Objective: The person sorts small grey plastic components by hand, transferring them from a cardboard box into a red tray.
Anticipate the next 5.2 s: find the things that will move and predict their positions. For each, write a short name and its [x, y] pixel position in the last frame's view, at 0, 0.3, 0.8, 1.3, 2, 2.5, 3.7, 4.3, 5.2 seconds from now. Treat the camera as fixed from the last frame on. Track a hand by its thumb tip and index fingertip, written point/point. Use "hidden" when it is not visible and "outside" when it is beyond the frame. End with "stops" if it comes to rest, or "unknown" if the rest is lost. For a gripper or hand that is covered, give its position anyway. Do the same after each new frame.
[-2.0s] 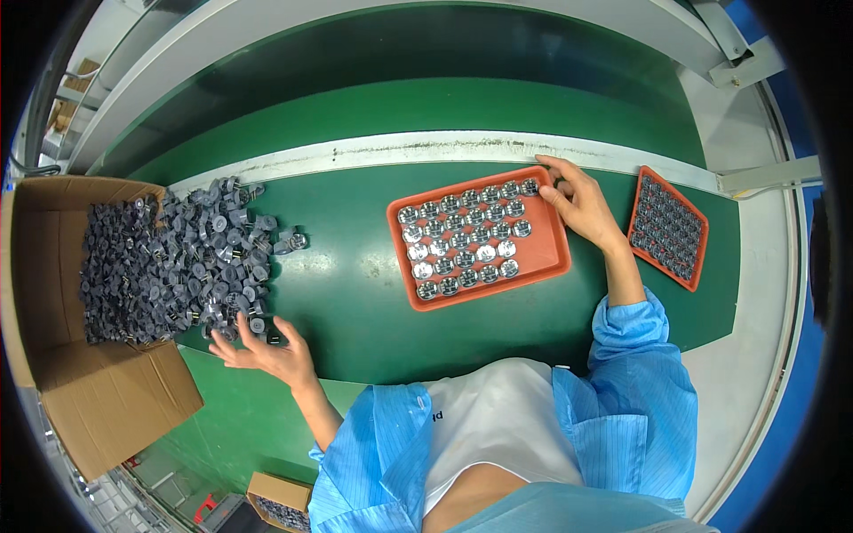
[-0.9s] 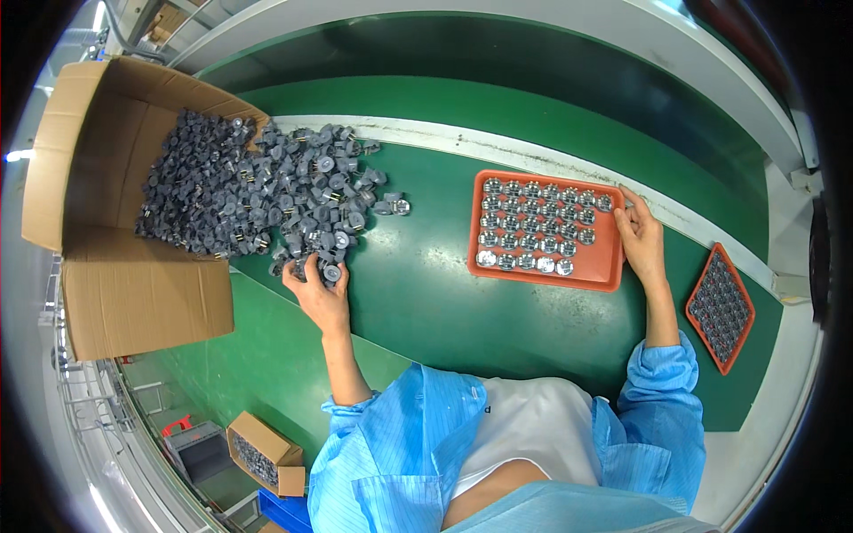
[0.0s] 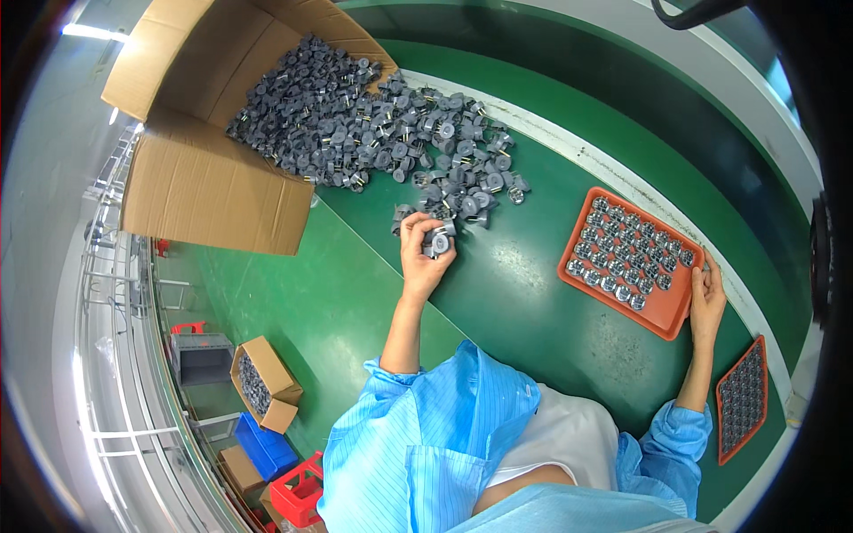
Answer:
handful of grey components: [433, 240] [450, 238] [465, 223] [447, 227] [430, 230] [450, 230] [586, 344] [612, 324] [612, 336]
small grey pronged component: hidden hidden hidden hidden hidden hidden [616, 346] [682, 273] [683, 270]
left hand: [451, 241]/[439, 224] [465, 250]/[459, 227] [476, 226]/[467, 209] [451, 220]/[455, 208] [407, 227]/[427, 218] [437, 222]/[451, 211] [591, 335]/[601, 332] [624, 332]/[630, 318] [623, 352]/[624, 343]
right hand: [697, 268]/[704, 250] [699, 267]/[706, 250] [555, 258]/[529, 209] [481, 216]/[463, 193] [470, 222]/[451, 198] [487, 216]/[476, 187] [613, 355]/[621, 345] [688, 274]/[693, 270] [657, 325]/[661, 312]

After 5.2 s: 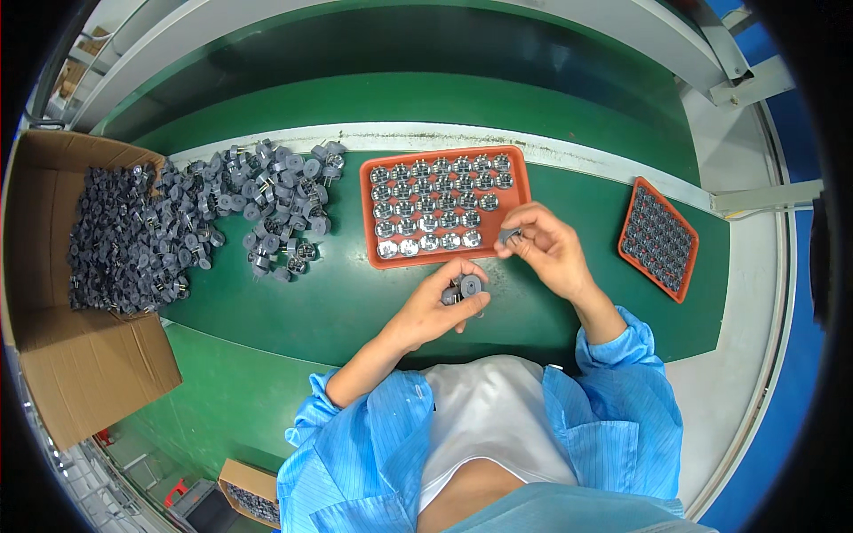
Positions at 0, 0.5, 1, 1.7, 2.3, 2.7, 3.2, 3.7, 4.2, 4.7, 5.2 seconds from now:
handful of grey components: [464, 290] [465, 294] [448, 265] [459, 289] [463, 296] [471, 316] [448, 293] [456, 300] [462, 299] [455, 309] [465, 336]
small grey pronged component: [510, 236] [520, 209] [508, 196] stops
small grey pronged component: hidden hidden hidden [502, 252] [518, 260] [528, 265] [493, 218] stops
small grey pronged component: hidden hidden hidden hidden hidden hidden hidden [458, 284] [484, 288] [512, 217] [508, 215]
left hand: [487, 295]/[487, 283] [479, 287]/[490, 270] [436, 257]/[450, 225] [481, 293]/[486, 268] [488, 302]/[483, 278] [470, 299]/[492, 293] [443, 270]/[466, 246] [465, 290]/[459, 241] [479, 300]/[472, 287] [460, 282]/[476, 257] [485, 334]/[479, 255]
right hand: [507, 248]/[502, 235] [521, 209]/[521, 204] [513, 197]/[518, 187] [501, 260]/[496, 254] [485, 285]/[482, 281] [495, 270]/[499, 264] [500, 219]/[502, 210] [474, 292]/[465, 274] [489, 279]/[489, 271] [520, 214]/[523, 206] [481, 321]/[471, 314]

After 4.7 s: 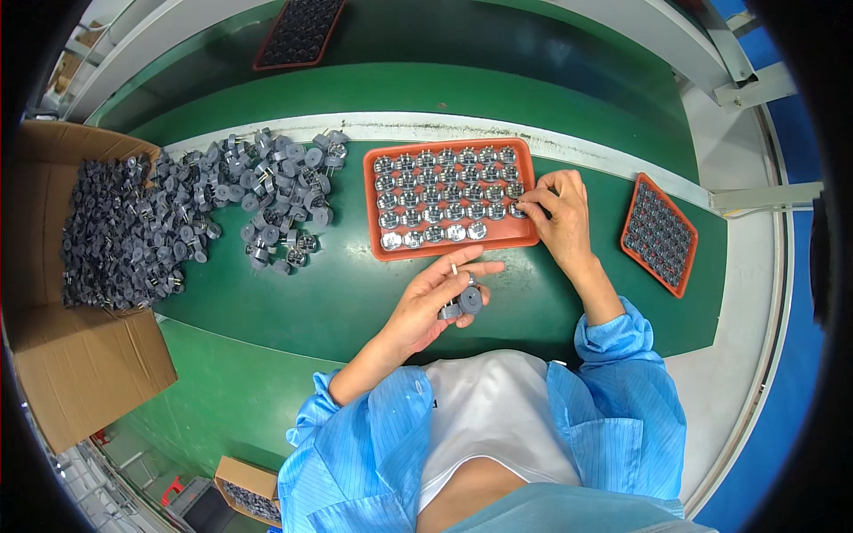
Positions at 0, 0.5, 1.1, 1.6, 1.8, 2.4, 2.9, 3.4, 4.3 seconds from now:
handful of grey components: [461, 301] [471, 329] [454, 293] [459, 293] [456, 304] [353, 278] [314, 231] hidden hidden
small grey pronged component: hidden [481, 316] [500, 231] stops
small grey pronged component: hidden hidden hidden [470, 283] [473, 298] [479, 283] [461, 282] [524, 228] hidden
left hand: [467, 274]/[481, 249] [492, 327]/[484, 247] [456, 279]/[473, 260] [448, 266]/[473, 261] [465, 288]/[473, 280] [376, 266]/[359, 254] [350, 244]/[330, 219] [370, 251]/[349, 230] [389, 253]/[374, 236]
right hand: [525, 207]/[528, 199] [487, 314]/[478, 306] [509, 229]/[512, 224] [476, 295]/[478, 271] [476, 308]/[478, 289] [498, 294]/[502, 279] [472, 290]/[463, 271] [534, 223]/[537, 218] [483, 233]/[483, 220]

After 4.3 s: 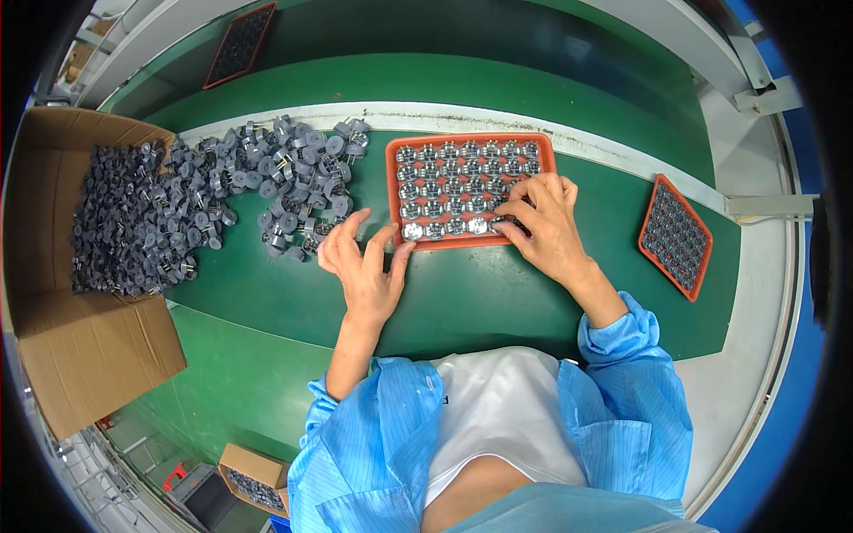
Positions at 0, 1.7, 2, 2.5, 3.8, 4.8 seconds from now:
red tray filled with components: [472, 189] [472, 189] [472, 189] [473, 190] [606, 210] [677, 228]
left hand: [409, 244]/[394, 226] [398, 239]/[387, 234] [396, 237]/[387, 231] [400, 234]/[396, 229] [515, 222]/[514, 215] [623, 274]/[634, 227]
right hand: [503, 227]/[504, 214] [560, 187]/[569, 178] [552, 189]/[561, 191] [558, 186]/[565, 190] [664, 232]/[664, 231] [721, 255]/[728, 254]

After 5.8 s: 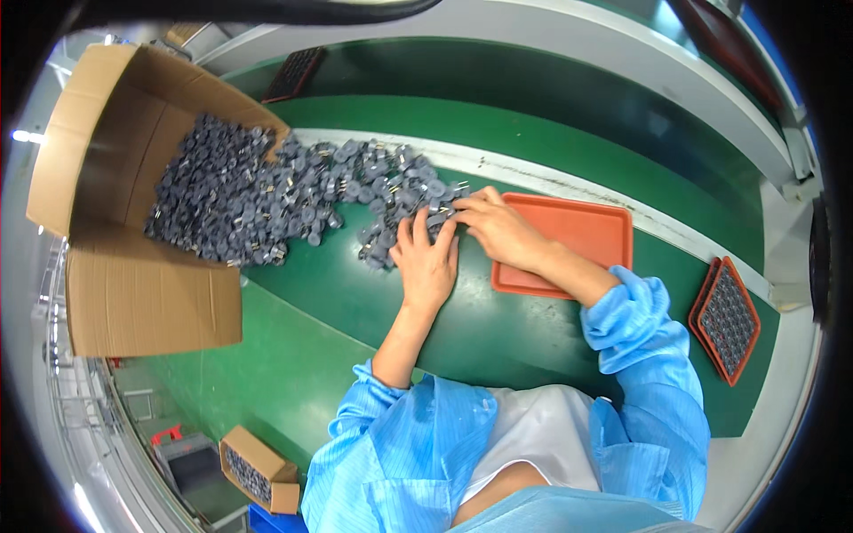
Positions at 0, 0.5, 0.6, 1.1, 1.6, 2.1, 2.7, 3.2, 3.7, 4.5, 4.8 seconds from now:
red plastic tray: [564, 247] [564, 247] [564, 247] [564, 247] [564, 247] [564, 247] [564, 247] [564, 247] [564, 247] [576, 269] [608, 287]
handful of grey components: [426, 224] [414, 238] [415, 238] [426, 241] [441, 237] [431, 239] [416, 243] [453, 270] [474, 283] [491, 295] [504, 306]
small grey pronged component: hidden hidden hidden hidden hidden hidden hidden [485, 253] [522, 258] [525, 233] [565, 260]
left hand: [453, 243]/[451, 218] [432, 232]/[421, 221] [433, 232]/[423, 217] [440, 237]/[434, 212] [464, 246]/[457, 222] [413, 221]/[413, 216] [378, 215]/[386, 208] [420, 231]/[429, 229] [448, 240]/[458, 239] [486, 258]/[492, 252] [505, 271]/[510, 264]
right hand: [473, 233]/[456, 218] [543, 240]/[538, 224] [547, 241]/[542, 226] [539, 250]/[527, 225] [487, 229]/[458, 182] [451, 270]/[423, 200] [441, 263]/[429, 209] [502, 254]/[486, 242] [524, 253]/[517, 245] [539, 230]/[538, 210] [579, 252]/[572, 232]

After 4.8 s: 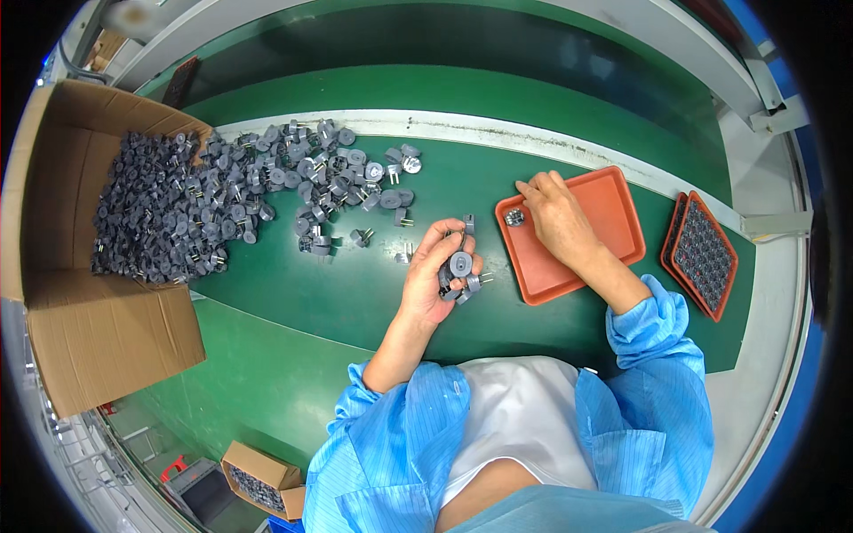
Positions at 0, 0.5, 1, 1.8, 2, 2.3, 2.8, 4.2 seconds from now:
handful of grey components: [458, 270] [475, 266] [486, 277] [489, 279] [487, 274] [488, 271] [491, 281] [459, 255]
small grey pronged component: hidden hidden [539, 242] [543, 208] stops
small grey pronged component: hidden hidden hidden hidden hidden hidden [513, 255] [556, 208]
left hand: [453, 234]/[458, 225] [492, 258]/[485, 238] [491, 254]/[497, 241] [490, 245]/[497, 239] [488, 241]/[496, 233] [490, 237]/[497, 225] [507, 253]/[509, 253] [437, 225]/[449, 212]
right hand: [532, 201]/[522, 182] [538, 207]/[531, 184] [535, 253]/[535, 241] [557, 224]/[545, 210] [558, 223]/[544, 209] [543, 238]/[538, 216] [522, 270]/[516, 242] [660, 205]/[661, 188]

